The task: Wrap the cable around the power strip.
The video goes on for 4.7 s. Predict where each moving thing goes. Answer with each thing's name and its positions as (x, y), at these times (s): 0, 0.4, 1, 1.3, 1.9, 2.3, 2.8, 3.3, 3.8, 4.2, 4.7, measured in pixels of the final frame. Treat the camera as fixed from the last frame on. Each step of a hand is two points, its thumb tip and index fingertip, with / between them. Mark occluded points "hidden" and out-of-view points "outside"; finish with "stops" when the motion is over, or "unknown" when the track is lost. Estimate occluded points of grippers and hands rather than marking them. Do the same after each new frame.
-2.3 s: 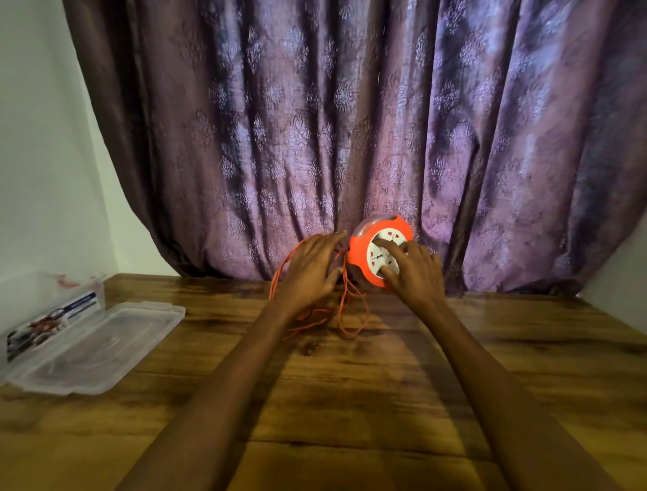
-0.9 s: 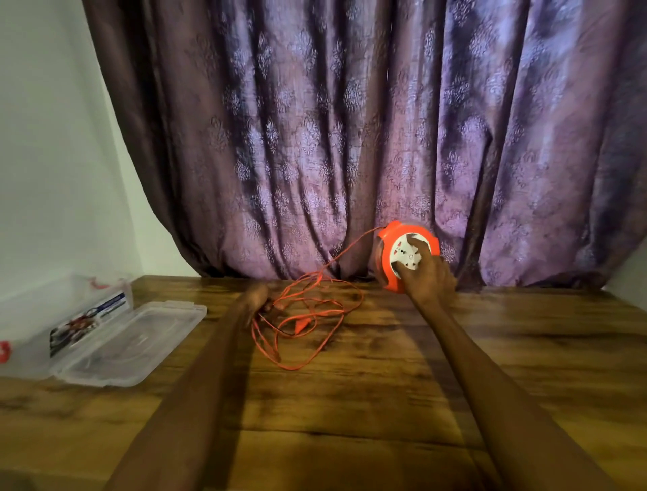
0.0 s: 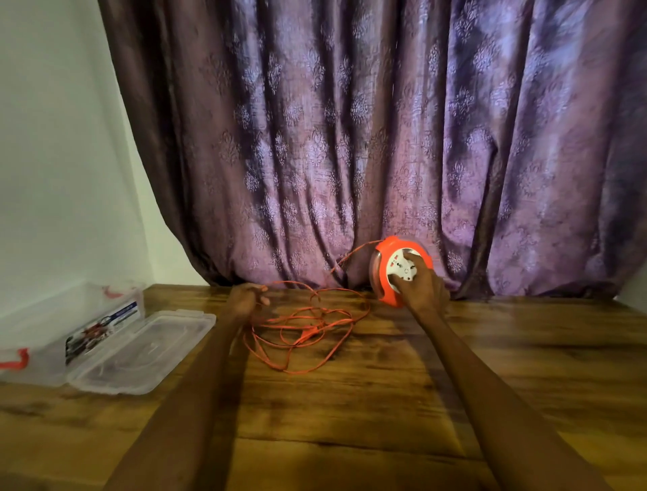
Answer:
round orange and white power strip reel: (400, 269) (384, 262) (376, 259) (377, 262) (350, 284) (359, 282) (355, 277) (358, 295) (364, 277) (352, 289) (362, 286)
orange cable with plug: (303, 326) (315, 327) (283, 336) (283, 336) (283, 336) (283, 336) (283, 336) (283, 336) (296, 327) (278, 334) (289, 326)
left hand: (260, 297)/(272, 301) (289, 295)/(308, 299) (360, 274)/(349, 261) (360, 281)/(351, 276) (327, 277)/(331, 281) (341, 280)/(343, 284) (335, 285)/(331, 280) (333, 285)/(338, 287) (345, 286)/(342, 276) (328, 283)/(333, 286) (343, 287)/(345, 282)
right hand: (389, 276)/(405, 254) (375, 271)/(388, 247) (371, 273)/(379, 243) (371, 251)/(387, 259) (375, 291)/(355, 284) (367, 297)/(356, 268) (368, 270)/(377, 282) (372, 298)/(350, 302) (358, 265)/(367, 282) (375, 294)/(356, 285) (371, 301)/(356, 274)

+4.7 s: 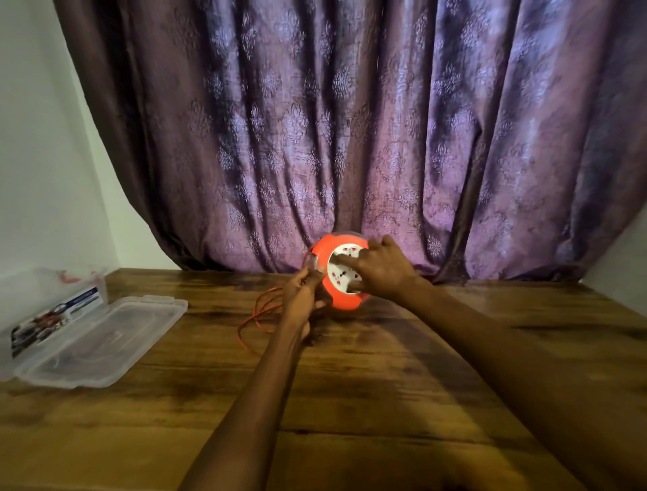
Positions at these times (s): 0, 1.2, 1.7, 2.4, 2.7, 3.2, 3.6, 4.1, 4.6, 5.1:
round orange and white power strip reel: (342, 270) (361, 265) (365, 266) (361, 269) (353, 274) (359, 264) (370, 264) (375, 263) (359, 261) (335, 264)
orange cable with plug: (265, 312) (303, 309) (308, 309) (300, 310) (299, 315) (304, 315) (308, 312) (313, 317) (302, 327) (302, 327)
left hand: (323, 271)/(324, 266) (278, 271)/(288, 282) (300, 302)/(301, 304) (277, 259)/(275, 257) (292, 262)/(287, 256) (304, 271)/(305, 260) (316, 271)/(313, 257) (305, 268)/(314, 260) (331, 269)/(335, 284) (319, 265)/(322, 268)
right hand: (351, 285)/(336, 258) (380, 251)/(383, 248) (384, 248)/(385, 242) (378, 250)/(378, 242) (369, 254)/(368, 243) (378, 245)/(376, 238) (388, 246)/(383, 242) (393, 247)/(389, 245) (381, 250)/(379, 249) (356, 258)/(352, 236)

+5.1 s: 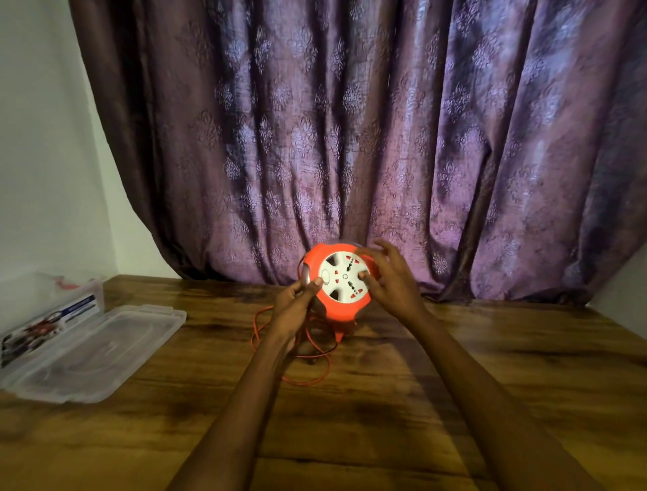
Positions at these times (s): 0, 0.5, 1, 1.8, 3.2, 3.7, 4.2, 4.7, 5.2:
round orange and white power strip reel: (340, 280) (343, 293) (346, 282) (363, 273) (392, 295) (363, 290) (372, 283) (363, 284) (350, 303)
orange cable with plug: (306, 346) (306, 346) (306, 346) (280, 340) (293, 342) (223, 325) (248, 347) stops
left hand: (324, 281)/(326, 284) (325, 290)/(328, 292) (332, 289)/(331, 283) (341, 303)/(335, 301) (314, 347)/(298, 320) (266, 309)/(269, 301) (350, 295)/(348, 293) (346, 299)/(343, 293) (328, 299)/(330, 299)
right hand: (362, 275)/(359, 252) (361, 292)/(337, 296) (332, 288)/(355, 266) (354, 283)/(370, 257) (383, 306)/(397, 281) (354, 300)/(367, 273) (363, 294)/(377, 267) (366, 271)/(366, 294) (372, 313)/(351, 309)

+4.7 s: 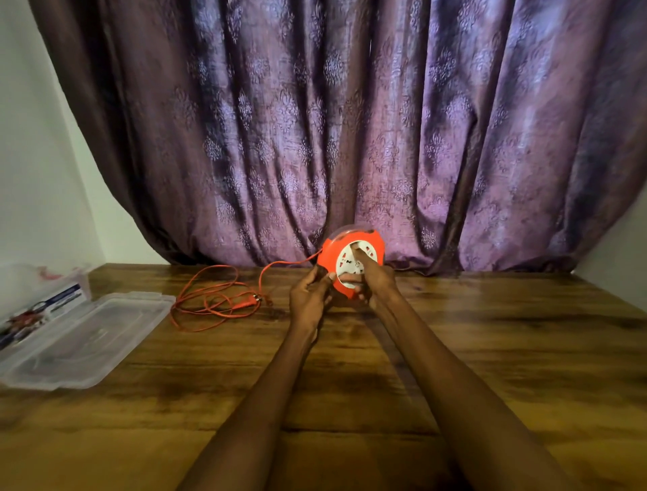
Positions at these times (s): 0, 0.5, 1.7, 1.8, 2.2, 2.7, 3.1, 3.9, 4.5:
round orange and white power strip reel: (351, 261) (338, 280) (342, 278) (343, 280) (340, 278) (348, 293) (347, 270) (341, 285) (337, 269)
left hand: (333, 277)/(331, 271) (316, 277)/(319, 277) (316, 276)/(320, 276) (316, 276)/(319, 273) (315, 276)/(317, 274) (323, 280)/(326, 282) (324, 276)/(324, 274) (314, 277)/(316, 274) (314, 277)/(309, 269)
right hand: (353, 248)/(354, 271) (360, 289)/(339, 286) (356, 271)/(363, 244) (360, 269)/(363, 260) (365, 273)/(361, 249) (366, 294)/(341, 297) (339, 252)/(350, 277) (359, 286)/(335, 294) (343, 257)/(351, 275)

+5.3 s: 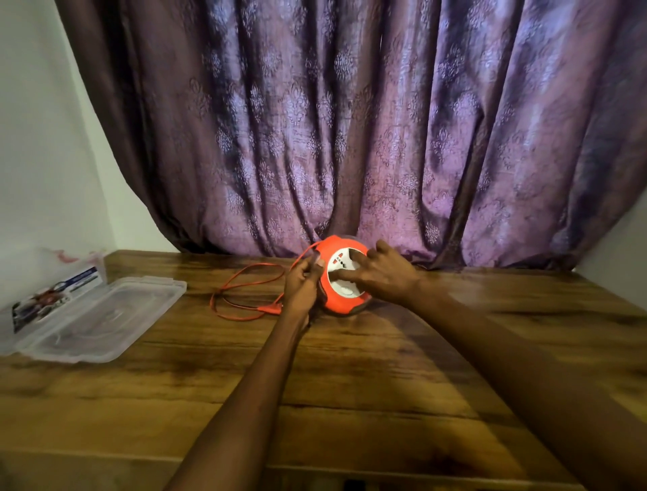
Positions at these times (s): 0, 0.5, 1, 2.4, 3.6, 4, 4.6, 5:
round orange and white power strip reel: (345, 274) (353, 263) (334, 262) (345, 265) (364, 265) (387, 238) (412, 232) (381, 245)
orange cable with plug: (253, 296) (270, 291) (261, 283) (282, 271) (297, 270) (292, 255) (297, 250) (274, 283)
left hand: (322, 261)/(327, 257) (331, 267)/(329, 263) (311, 259)/(310, 253) (319, 263)/(315, 253) (271, 247)/(274, 243) (237, 271)/(235, 284) (221, 302)/(212, 303) (250, 271)/(249, 277)
right hand: (366, 285)/(339, 276) (342, 252)/(363, 256) (353, 265)/(347, 256) (363, 257)/(371, 245) (385, 250)/(382, 237) (408, 232)/(409, 227) (430, 234)/(431, 237) (397, 245)/(400, 244)

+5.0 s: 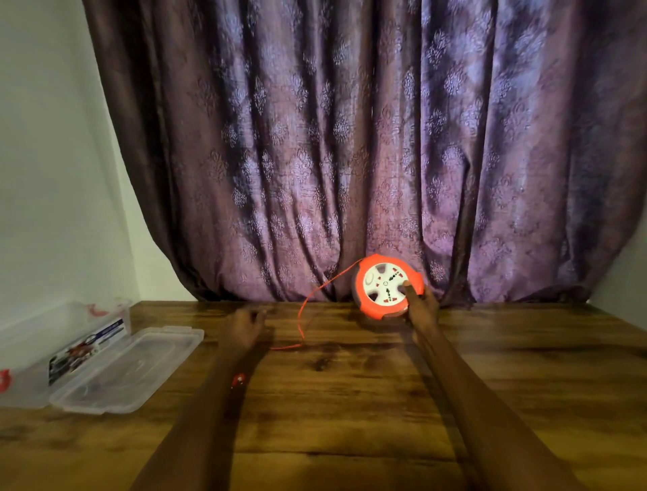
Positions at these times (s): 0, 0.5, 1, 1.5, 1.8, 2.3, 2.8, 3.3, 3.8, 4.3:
round orange and white power strip reel: (387, 286) (356, 290) (345, 305) (352, 305) (352, 299) (354, 307) (341, 316) (348, 319) (350, 307) (346, 303)
orange cable with plug: (300, 324) (300, 324) (300, 324) (300, 324) (300, 324) (297, 336) (287, 341) (282, 347) (290, 326) (299, 304)
left hand: (264, 317)/(263, 323) (334, 307)/(336, 311) (331, 308)/(327, 303) (338, 309)/(335, 300) (338, 307)/(333, 295) (342, 313)/(335, 295) (322, 312)/(326, 308) (332, 317)/(335, 312) (336, 315)/(330, 300) (327, 315)/(323, 304)
right hand: (402, 285)/(405, 285) (375, 287)/(377, 282) (361, 322)/(347, 302) (367, 326)/(347, 303) (346, 313)/(352, 286) (353, 294)/(356, 313) (359, 326)/(341, 314) (367, 337)/(341, 321) (340, 305)/(361, 299) (351, 296)/(353, 308)

